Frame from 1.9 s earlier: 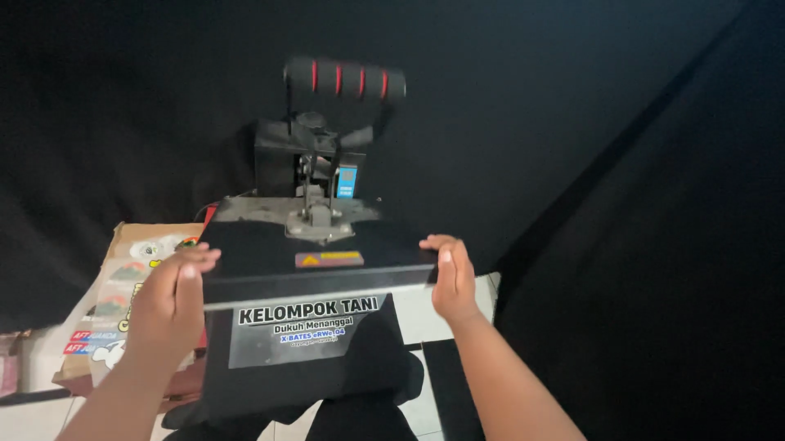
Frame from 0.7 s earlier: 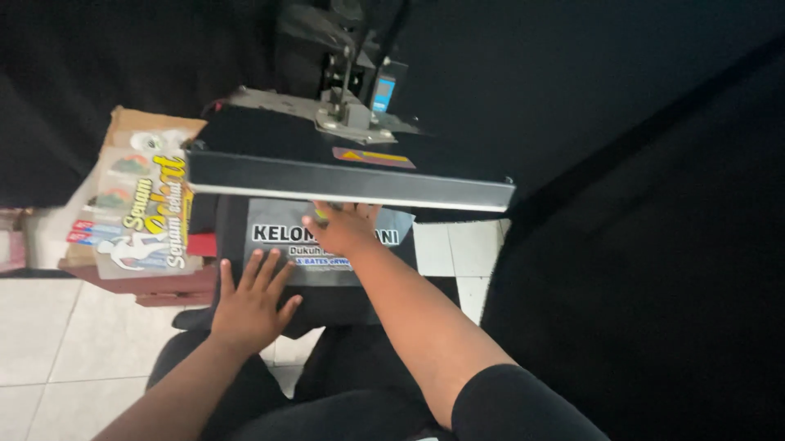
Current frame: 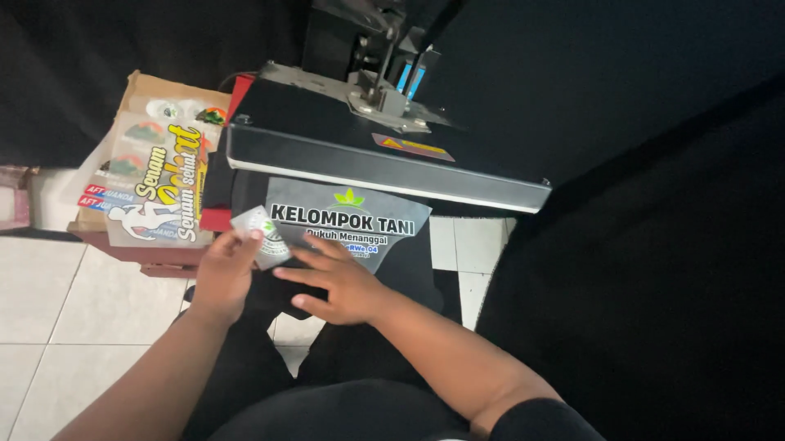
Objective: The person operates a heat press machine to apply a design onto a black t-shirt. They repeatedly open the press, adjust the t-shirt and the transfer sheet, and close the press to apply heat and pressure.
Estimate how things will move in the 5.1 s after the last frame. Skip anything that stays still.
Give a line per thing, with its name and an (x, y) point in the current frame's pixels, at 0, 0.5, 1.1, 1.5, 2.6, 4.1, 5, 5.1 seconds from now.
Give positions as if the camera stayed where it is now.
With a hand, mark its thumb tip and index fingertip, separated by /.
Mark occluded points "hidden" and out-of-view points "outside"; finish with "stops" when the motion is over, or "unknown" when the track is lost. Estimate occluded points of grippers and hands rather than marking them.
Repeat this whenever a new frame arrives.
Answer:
small round logo transfer: (261, 236) (164, 192) (187, 180) stops
left hand: (258, 231)/(257, 236) (162, 197)/(161, 201) (194, 239)/(195, 231) (302, 271)/(298, 242) (283, 240)/(277, 208) (285, 236)/(277, 203) stops
right hand: (297, 300)/(277, 273) (347, 292)/(340, 264) (346, 292)/(350, 258) (361, 274)/(367, 242) (380, 242)/(402, 218) stops

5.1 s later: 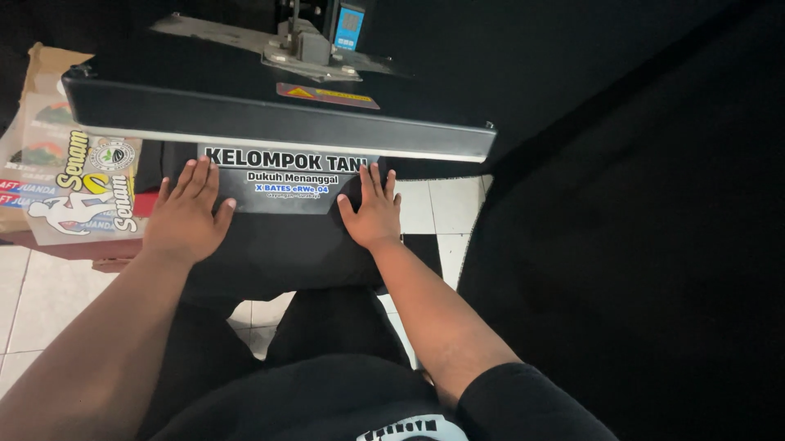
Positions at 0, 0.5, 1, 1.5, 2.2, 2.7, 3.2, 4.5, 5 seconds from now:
black heat press lid with handle: (288, 86) (288, 86) (288, 86) (288, 86) (288, 86) (314, 87) (289, 138) (289, 153) (286, 148)
left hand: (230, 200)/(214, 165) (232, 213)/(206, 174) (230, 232)/(203, 194) (228, 232)/(200, 194) (83, 189)/(90, 184) (86, 24)/(81, 79) (142, 161)/(116, 235) (262, 185)/(233, 141) (265, 187)/(237, 148)
right hand: (342, 196)/(363, 166) (336, 217)/(354, 184) (353, 220)/(371, 192) (352, 220)/(371, 194) (443, 184)/(443, 172) (477, 115)/(482, 137) (423, 185)/(439, 198) (348, 191)/(355, 157) (344, 190)/(352, 152)

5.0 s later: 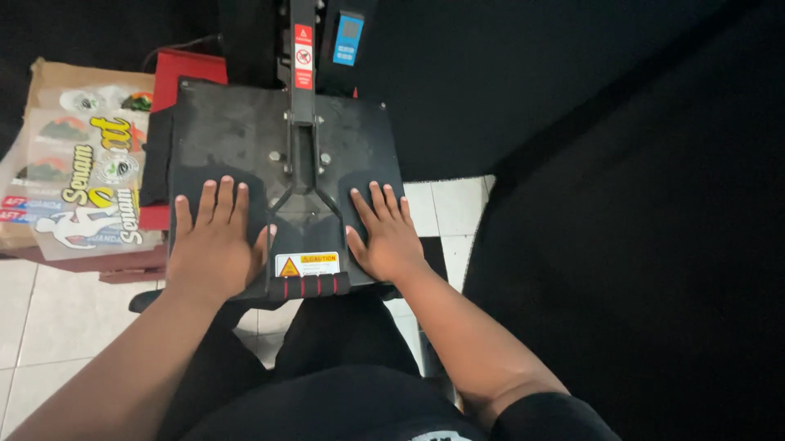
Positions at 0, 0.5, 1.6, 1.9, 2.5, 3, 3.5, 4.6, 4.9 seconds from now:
left hand: (269, 228)/(240, 187) (273, 232)/(247, 188) (273, 263)/(238, 215) (265, 270)/(238, 223) (266, 262)/(242, 219) (254, 232)/(238, 195) (274, 253)/(260, 210) (254, 225)/(247, 191) (221, 250)/(201, 210)
right hand: (348, 230)/(357, 189) (347, 234)/(356, 193) (350, 218)/(363, 183) (349, 220)/(364, 186) (349, 232)/(361, 195) (350, 260)/(359, 220) (337, 249)/(347, 208) (346, 226)/(347, 188) (372, 246)/(380, 211)

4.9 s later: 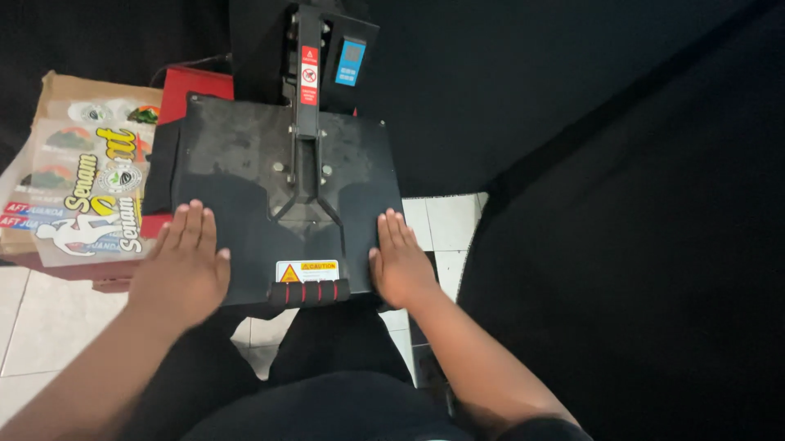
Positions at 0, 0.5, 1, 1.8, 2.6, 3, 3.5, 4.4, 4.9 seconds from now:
left hand: (228, 256)/(209, 217) (260, 236)/(255, 202) (245, 277)/(226, 233) (238, 273)/(216, 232) (234, 261)/(214, 223) (275, 265)/(269, 227) (256, 229)/(253, 198) (247, 296)/(239, 250) (258, 238)/(243, 204)
right hand: (372, 254)/(381, 220) (341, 235)/(347, 200) (358, 273)/(370, 235) (369, 272)/(378, 235) (369, 259)/(378, 224) (346, 262)/(352, 223) (346, 230)/(352, 197) (372, 283)/(376, 246) (350, 244)/(364, 209)

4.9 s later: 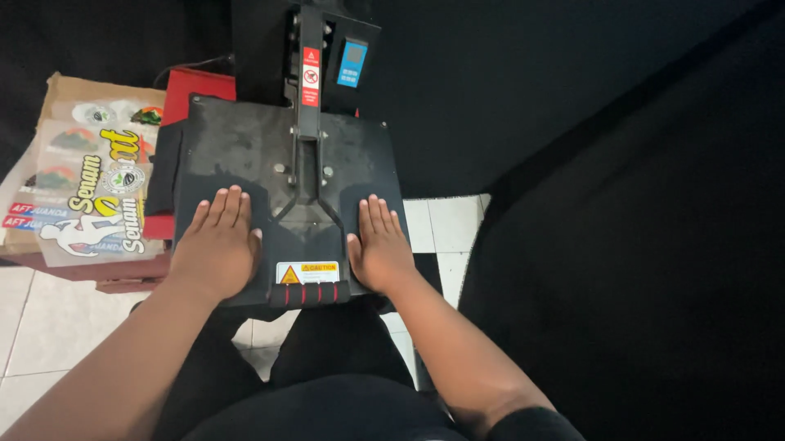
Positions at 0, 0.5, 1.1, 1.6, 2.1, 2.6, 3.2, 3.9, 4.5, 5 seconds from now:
left hand: (259, 235)/(243, 200) (260, 267)/(242, 226) (261, 238)/(246, 202) (258, 282)/(249, 239) (261, 230)/(250, 199) (253, 246)/(239, 215) (254, 244)/(237, 218) (250, 249)/(234, 219) (183, 297)/(202, 280) (179, 290)/(200, 276)
right hand: (350, 241)/(365, 206) (349, 242)/(364, 208) (359, 279)/(369, 241) (350, 233)/(362, 201) (350, 271)/(339, 240) (317, 306)/(315, 287) (308, 298)/(315, 285) (400, 263)/(398, 250) (414, 278)/(408, 275) (424, 274)/(411, 260)

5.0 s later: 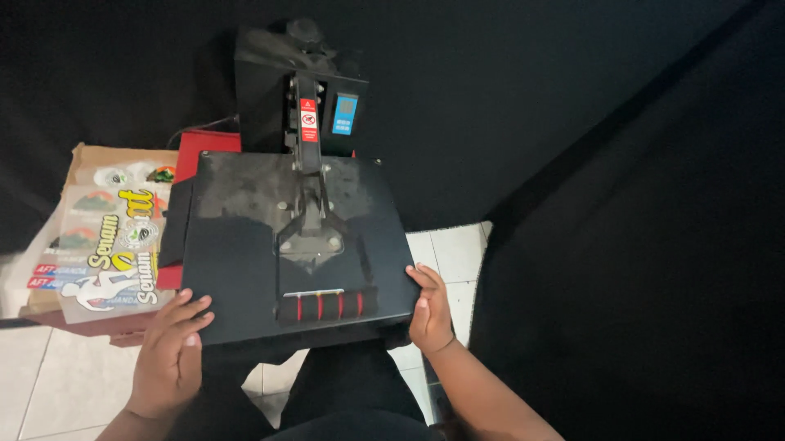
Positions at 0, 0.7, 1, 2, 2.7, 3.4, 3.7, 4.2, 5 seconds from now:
black heat press lid with handle: (298, 238) (312, 211) (310, 193) (300, 173) (300, 173) (300, 173) (300, 173) (300, 173) (308, 196)
left hand: (191, 333)/(211, 318) (137, 241)/(167, 218) (147, 279)/(134, 235) (249, 326)/(237, 293) (244, 330)/(233, 293) (246, 325)/(231, 290) (270, 337)/(259, 296) (221, 362)/(210, 330) (126, 231)/(136, 252)
right hand: (422, 301)/(409, 289) (482, 230)/(452, 218) (488, 239)/(476, 228) (345, 306)/(339, 281) (345, 308)/(340, 279) (357, 304)/(364, 271) (361, 313)/(370, 278) (388, 301)/(397, 274) (453, 222)/(449, 215)

